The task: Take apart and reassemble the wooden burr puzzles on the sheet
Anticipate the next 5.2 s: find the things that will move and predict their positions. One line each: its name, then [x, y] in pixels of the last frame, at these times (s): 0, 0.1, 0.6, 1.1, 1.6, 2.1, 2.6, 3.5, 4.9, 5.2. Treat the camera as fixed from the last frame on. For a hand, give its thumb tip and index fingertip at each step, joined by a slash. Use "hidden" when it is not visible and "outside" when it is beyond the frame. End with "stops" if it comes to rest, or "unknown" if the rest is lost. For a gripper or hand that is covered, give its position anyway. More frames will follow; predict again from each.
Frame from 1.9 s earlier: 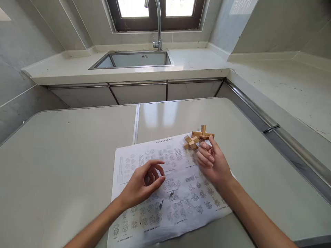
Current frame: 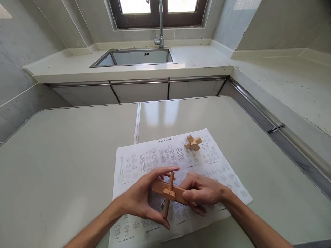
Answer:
reddish wooden slat with side notch: [174, 193] [173, 192] [167, 181] [166, 183] [161, 183] [162, 191] [166, 192] [175, 154] [172, 166] [173, 167]
reddish wooden slat with side notch: [169, 195] [168, 194] [166, 184] [165, 186] [164, 176] [164, 178] [163, 174] [155, 166] [158, 165] [158, 167]
reddish wooden slat with closed slot: [169, 195] [167, 194] [165, 181] [165, 184] [168, 187] [169, 195] [164, 187] [155, 166] [159, 165] [159, 168]
left hand: [169, 236]/[175, 169] [170, 233]/[174, 172] [171, 212]/[168, 165] [171, 212]/[167, 167] [168, 199]/[167, 165] [167, 200]/[167, 168] [168, 197]/[166, 164] [165, 183]/[155, 151] [162, 182]/[158, 168] [162, 185]/[158, 171]
right hand: [180, 200]/[196, 205] [179, 197]/[195, 205] [175, 177]/[186, 187] [175, 179]/[183, 190] [171, 180]/[171, 187] [172, 187]/[173, 193] [176, 187]/[176, 193] [180, 155]/[180, 163] [173, 168]/[176, 171] [173, 167]/[176, 168]

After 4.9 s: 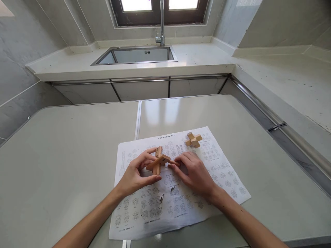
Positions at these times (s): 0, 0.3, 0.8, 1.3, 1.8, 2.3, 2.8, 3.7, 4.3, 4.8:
reddish wooden slat with side notch: [172, 162] [172, 162] [164, 160] [164, 160] [164, 160] [164, 160] [164, 160] [164, 160] [164, 160] [172, 167]
reddish wooden slat with side notch: [158, 161] [158, 163] [160, 167] [162, 176] [165, 172] [166, 168] [169, 166] [172, 154] [170, 154] [168, 159]
reddish wooden slat with closed slot: [159, 161] [159, 164] [159, 167] [165, 176] [163, 177] [159, 178] [153, 176] [163, 175] [166, 176] [165, 177]
left hand: [162, 177]/[158, 164] [161, 181]/[158, 167] [162, 185]/[159, 171] [163, 191]/[166, 177] [157, 187]/[165, 176] [156, 181]/[159, 177] [153, 172]/[154, 175] [166, 174]/[166, 171] [167, 174]/[168, 172] [168, 179]/[171, 167]
right hand: [173, 164]/[176, 167] [173, 164]/[176, 165] [174, 163]/[173, 154] [173, 166]/[167, 166] [173, 167]/[168, 166] [173, 167]/[168, 165] [173, 168]/[168, 166] [180, 157]/[180, 157] [180, 156]/[177, 155] [178, 159]/[173, 158]

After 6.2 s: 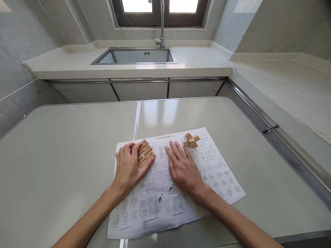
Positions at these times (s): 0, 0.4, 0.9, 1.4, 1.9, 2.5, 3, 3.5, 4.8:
reddish wooden slat with side notch: [145, 152] [137, 144] [133, 144] stops
reddish wooden slat with side notch: [143, 146] [134, 139] [129, 140] stops
reddish wooden slat with closed slot: [147, 159] [140, 152] [135, 151] stops
pale notched wooden block: [191, 141] [191, 141] [191, 141] [191, 141] [193, 139] [170, 145] [155, 159] [155, 161] [158, 165]
pale notched wooden bar: [191, 141] [191, 141] [191, 141] [191, 141] [193, 140] [169, 145] [151, 163] [150, 162] [153, 163]
pale notched wooden block: [191, 141] [191, 141] [191, 141] [191, 141] [193, 140] [168, 147] [155, 166] [154, 165] [157, 170]
left hand: [152, 157]/[143, 144] [145, 151]/[134, 137] [158, 172]/[165, 160] [157, 168]/[162, 154] [156, 165]/[160, 155] [157, 166]/[157, 152] [160, 174]/[157, 152] [160, 173]/[155, 153] [162, 182]/[158, 155]
right hand: [170, 161]/[165, 146] [168, 155]/[166, 142] [168, 154]/[166, 142] [176, 150]/[175, 144] [185, 142]/[192, 135] [173, 150]/[171, 156] [163, 161]/[160, 164] [159, 166]/[158, 168] [162, 163]/[158, 158]

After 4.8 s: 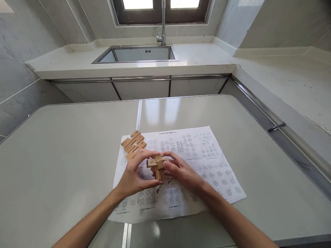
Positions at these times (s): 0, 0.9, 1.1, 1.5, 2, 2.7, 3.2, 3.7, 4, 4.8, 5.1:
pale notched wooden block: [160, 164] [162, 163] [161, 165] [161, 164] [162, 163] [163, 162] [163, 162] [165, 162] [165, 157] stops
pale notched wooden bar: [154, 163] [155, 164] [155, 163] [155, 163] [155, 161] [156, 161] [156, 160] [154, 157] [151, 153] [154, 155] [155, 155]
pale notched wooden block: [158, 169] [159, 170] [159, 170] [159, 170] [160, 168] [160, 167] [160, 167] [157, 164] [151, 159] [154, 162] [154, 161]
left hand: [163, 181]/[160, 154] [163, 180]/[160, 155] [164, 182]/[160, 155] [165, 185]/[161, 154] [157, 165]/[151, 162] [157, 165]/[153, 160] [156, 164]/[152, 159] [151, 159]/[146, 158] [145, 151]/[143, 154] [148, 154]/[147, 155] [149, 154]/[147, 156]
right hand: [164, 162]/[159, 157] [162, 165]/[159, 159] [163, 164]/[159, 159] [164, 163]/[159, 161] [164, 163]/[160, 161] [163, 161]/[161, 159] [164, 160]/[162, 158] [166, 157]/[163, 158] [167, 156]/[168, 154] [166, 162]/[166, 149] [169, 160]/[167, 150]

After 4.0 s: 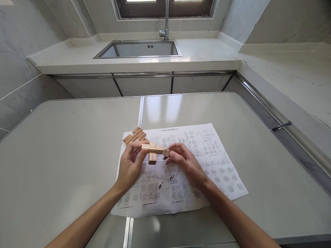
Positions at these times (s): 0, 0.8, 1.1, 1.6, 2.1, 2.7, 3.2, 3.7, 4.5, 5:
pale notched wooden bar: [153, 149] [156, 152] [157, 151] [159, 152] [160, 151] [176, 146] [178, 152] [178, 153] [177, 149] [173, 151]
pale notched wooden block: [153, 155] [155, 158] [156, 158] [158, 159] [159, 158] [159, 155] [158, 155] [159, 155] [160, 157] [161, 157]
left hand: [147, 147]/[144, 150] [150, 150]/[148, 152] [151, 150]/[149, 152] [153, 152]/[153, 151] [162, 167]/[155, 145] [165, 164]/[157, 145] [162, 163]/[157, 146] [162, 164]/[162, 146] [162, 166]/[165, 148] [162, 166]/[165, 148]
right hand: [169, 152]/[169, 150] [168, 159]/[168, 146] [170, 156]/[168, 147] [165, 157]/[163, 154] [166, 156]/[165, 154] [182, 141]/[183, 145] [176, 147]/[177, 144] [176, 146]/[176, 147] [172, 148]/[176, 148] [171, 150]/[169, 148]

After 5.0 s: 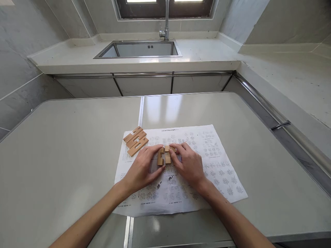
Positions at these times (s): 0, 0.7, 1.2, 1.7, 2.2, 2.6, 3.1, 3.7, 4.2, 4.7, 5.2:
pale notched wooden block: [168, 155] [162, 162] [156, 162] [154, 155] [153, 152] [149, 150] stops
pale notched wooden bar: [173, 150] [167, 161] [162, 163] [158, 151] [158, 149] [154, 146] stops
pale notched wooden block: [161, 156] [156, 164] [151, 164] [150, 159] [150, 156] [144, 153] stops
left hand: [163, 165]/[165, 147] [166, 169]/[168, 151] [156, 168]/[168, 154] [157, 166]/[161, 146] [157, 160]/[160, 147] [163, 176]/[155, 187] [160, 177]/[152, 188] [161, 176]/[152, 187] [160, 178]/[152, 188] [157, 180]/[151, 189] [157, 180]/[151, 189]
right hand: [171, 150]/[169, 147] [170, 153]/[165, 152] [167, 156]/[163, 152] [165, 163]/[159, 151] [167, 160]/[161, 152] [168, 158]/[162, 159] [167, 160]/[161, 161] [166, 161]/[161, 164] [165, 163]/[161, 166] [165, 167]/[161, 171] [164, 168]/[161, 173]

